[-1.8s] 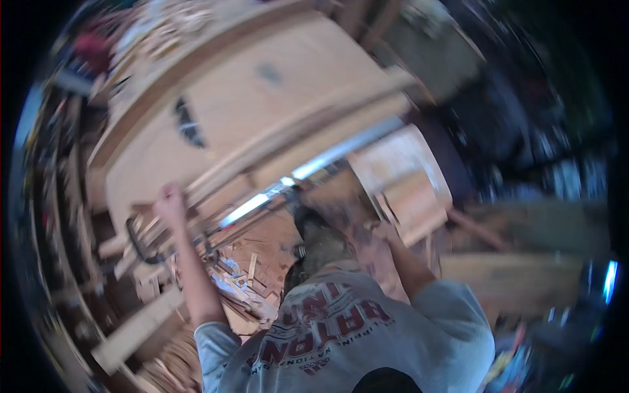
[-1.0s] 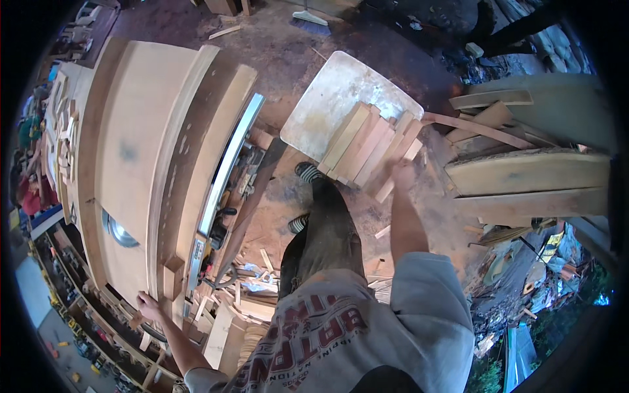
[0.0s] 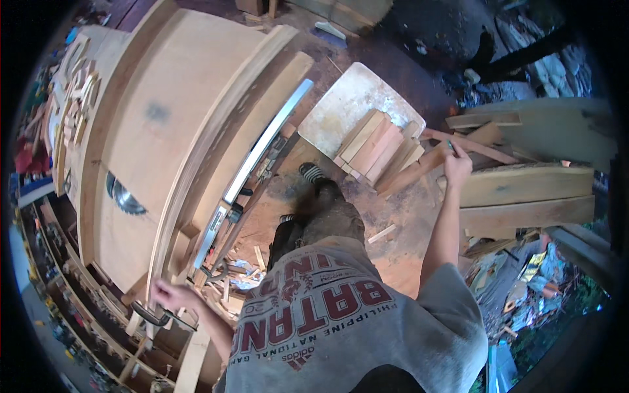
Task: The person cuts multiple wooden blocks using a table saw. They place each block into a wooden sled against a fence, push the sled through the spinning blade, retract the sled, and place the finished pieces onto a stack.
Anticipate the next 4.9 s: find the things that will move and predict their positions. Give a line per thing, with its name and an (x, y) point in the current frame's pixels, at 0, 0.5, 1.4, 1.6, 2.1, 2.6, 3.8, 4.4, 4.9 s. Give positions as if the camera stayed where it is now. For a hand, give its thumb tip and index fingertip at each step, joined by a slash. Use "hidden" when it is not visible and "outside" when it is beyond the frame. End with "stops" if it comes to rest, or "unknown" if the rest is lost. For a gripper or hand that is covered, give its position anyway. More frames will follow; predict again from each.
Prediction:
long wooden block with dark cracks: (416, 170) (237, 279) (118, 234) (119, 220) (129, 204) (143, 207) (152, 213) (153, 214) (132, 234)
left hand: (159, 277)/(157, 275) (221, 277)/(205, 246) (137, 279)/(122, 267) (135, 264)/(122, 253) (133, 240)/(136, 233) (144, 232)/(158, 243) (157, 240)/(163, 243) (158, 240)/(165, 246) (143, 248)/(148, 251)
right hand: (447, 149)/(454, 139) (402, 157)/(395, 101) (182, 103)/(167, 78) (185, 101)/(172, 79) (177, 106)/(182, 101) (188, 118)/(207, 117) (205, 137)/(209, 135) (207, 139)/(209, 135) (196, 227)/(164, 206)

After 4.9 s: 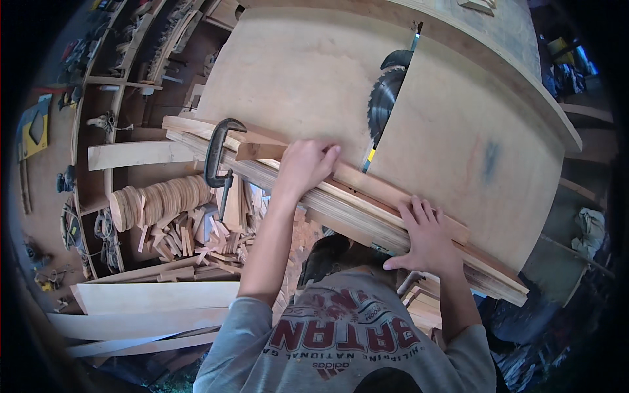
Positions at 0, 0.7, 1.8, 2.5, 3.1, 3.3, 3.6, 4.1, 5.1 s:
plywood crosscut sled with clamped stop block: (378, 123) (378, 123) (370, 112) (374, 87) (392, 63) (391, 55) (395, 49) (400, 53) (366, 125)
long wooden block with dark cracks: (395, 197) (399, 200) (401, 200) (417, 158) (431, 125) (430, 112) (436, 109) (428, 144) (408, 208)
left hand: (334, 152)/(327, 153) (299, 181)/(315, 176) (260, 174)/(231, 130) (285, 107)/(255, 75) (301, 63)/(272, 37) (276, 73)/(251, 54) (280, 197)/(291, 199) (302, 223)/(307, 222) (329, 171)/(324, 163)
right hand: (394, 257)/(407, 200) (404, 246)/(404, 200) (406, 248)/(403, 202) (428, 206)/(422, 164) (443, 171)/(434, 129) (444, 157)/(434, 117) (449, 155)/(440, 117) (427, 132)/(432, 106) (442, 230)/(447, 218)

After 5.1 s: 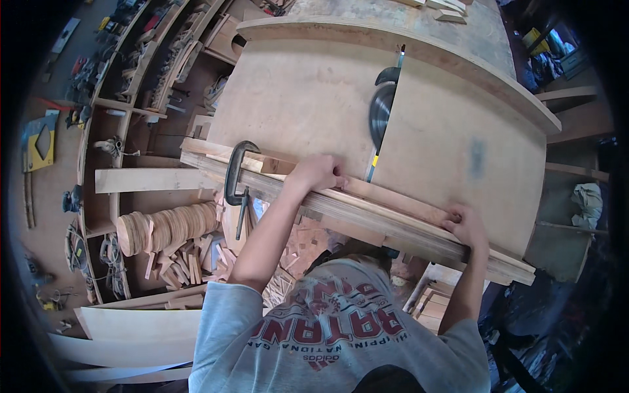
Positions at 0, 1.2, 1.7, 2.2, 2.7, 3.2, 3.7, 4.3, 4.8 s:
long wooden block with dark cracks: (413, 206) (411, 210) (400, 195) (386, 201) (367, 194) (365, 192) (365, 192) (361, 191) (367, 186)
left hand: (342, 177)/(336, 171) (339, 179)/(340, 172) (257, 257)/(254, 251) (291, 265)/(288, 259) (295, 263)/(293, 257) (298, 254)/(296, 250) (297, 232)/(302, 229) (308, 188)/(322, 184) (274, 204)/(264, 192)
right hand: (446, 221)/(449, 210) (468, 231)/(466, 219) (451, 221)/(455, 201) (440, 219)/(436, 204) (422, 210)/(412, 197) (421, 209)/(413, 197) (416, 218)/(418, 193) (413, 244)/(409, 201) (417, 241)/(412, 198)

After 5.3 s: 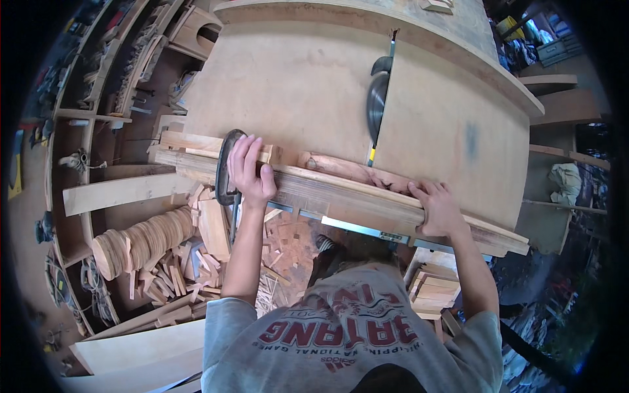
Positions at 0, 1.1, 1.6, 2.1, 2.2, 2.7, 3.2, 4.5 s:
plywood crosscut sled with clamped stop block: (362, 120) (371, 61) (370, 57) (379, 73) (372, 91) (366, 124) stops
long wooden block with dark cracks: (366, 175) (385, 97) (384, 92) (390, 120) (381, 151) (400, 192) (379, 188) (399, 192)
short cut wooden block: hidden hidden (352, 102) (352, 102) (352, 102) (344, 179) (325, 171) outside
left hand: (267, 158)/(258, 135) (291, 66)/(280, 47) (284, 196)/(296, 194) (298, 247)/(297, 244) (296, 256)/(294, 253) (336, 172)/(327, 158) (334, 169)/(331, 155) (343, 197)/(343, 182)
right hand: (423, 225)/(413, 183) (438, 144)/(420, 109) (432, 134)/(419, 100) (424, 155)/(418, 131) (414, 187)/(413, 162) (419, 199)/(422, 182) (395, 189)/(394, 174) (469, 59)/(453, 48)

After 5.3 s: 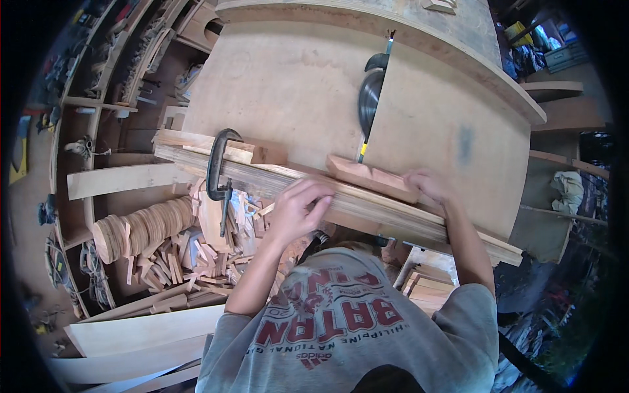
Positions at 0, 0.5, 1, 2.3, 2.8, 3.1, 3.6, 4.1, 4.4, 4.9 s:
long wooden block with dark cracks: (374, 179) (368, 172) (345, 168) (331, 172) (332, 169) (331, 175) (319, 175) (333, 173) (333, 175) (325, 181)
left hand: (327, 196)/(328, 191) (337, 196)/(339, 189) (331, 202)/(334, 196) (320, 214)/(316, 203) (289, 202)/(306, 153) (285, 193)/(306, 151) (280, 194)/(297, 155) (283, 195)/(301, 155) (285, 194)/(304, 155) (288, 188)/(305, 153)
right hand: (406, 179)/(403, 179) (406, 196)/(400, 177) (385, 181)/(378, 174) (371, 185)/(364, 177) (374, 175)/(370, 171) (373, 167)/(373, 166) (322, 225)/(316, 221) (298, 186)/(293, 183) (287, 208)/(284, 200) (409, 225)/(416, 199)

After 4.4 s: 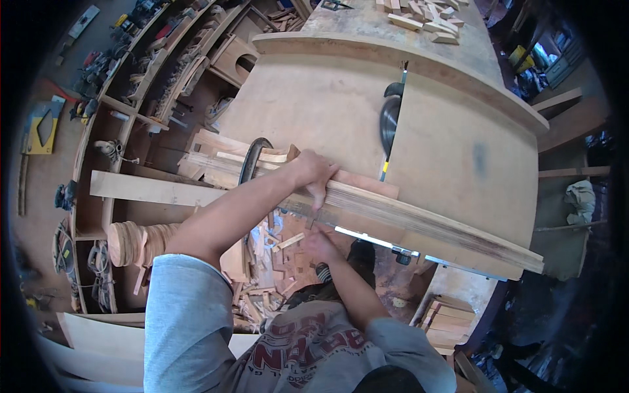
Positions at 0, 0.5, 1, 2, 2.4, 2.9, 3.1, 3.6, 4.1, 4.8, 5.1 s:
plywood crosscut sled with clamped stop block: (381, 136) (377, 134) (379, 135) (384, 101) (396, 89) (398, 89) (396, 90) (398, 90) (397, 84) (393, 80) (396, 88)
long wooden block with dark cracks: (356, 181) (354, 178) (355, 178) (367, 131) (371, 111) (373, 108) (368, 105) (371, 107) hidden hidden hidden
left hand: (309, 205)/(327, 171) (312, 200)/(329, 170) (309, 201)/(324, 176) (323, 147)/(338, 129) (331, 125)/(344, 109) (331, 121)/(346, 105) (329, 121)/(346, 104) (331, 125)/(345, 106) (334, 123)/(341, 95) (330, 109)/(332, 98) (329, 121)/(331, 111)
right hand: (308, 232)/(305, 225) (429, 233)/(434, 205) (432, 232)/(448, 209) (442, 182)/(457, 162) (448, 159)/(461, 141) (318, 257)/(319, 246) (315, 244)/(318, 236) (307, 266)/(306, 261) (455, 129)/(459, 130) (451, 124)/(453, 130) (452, 140)/(456, 145)

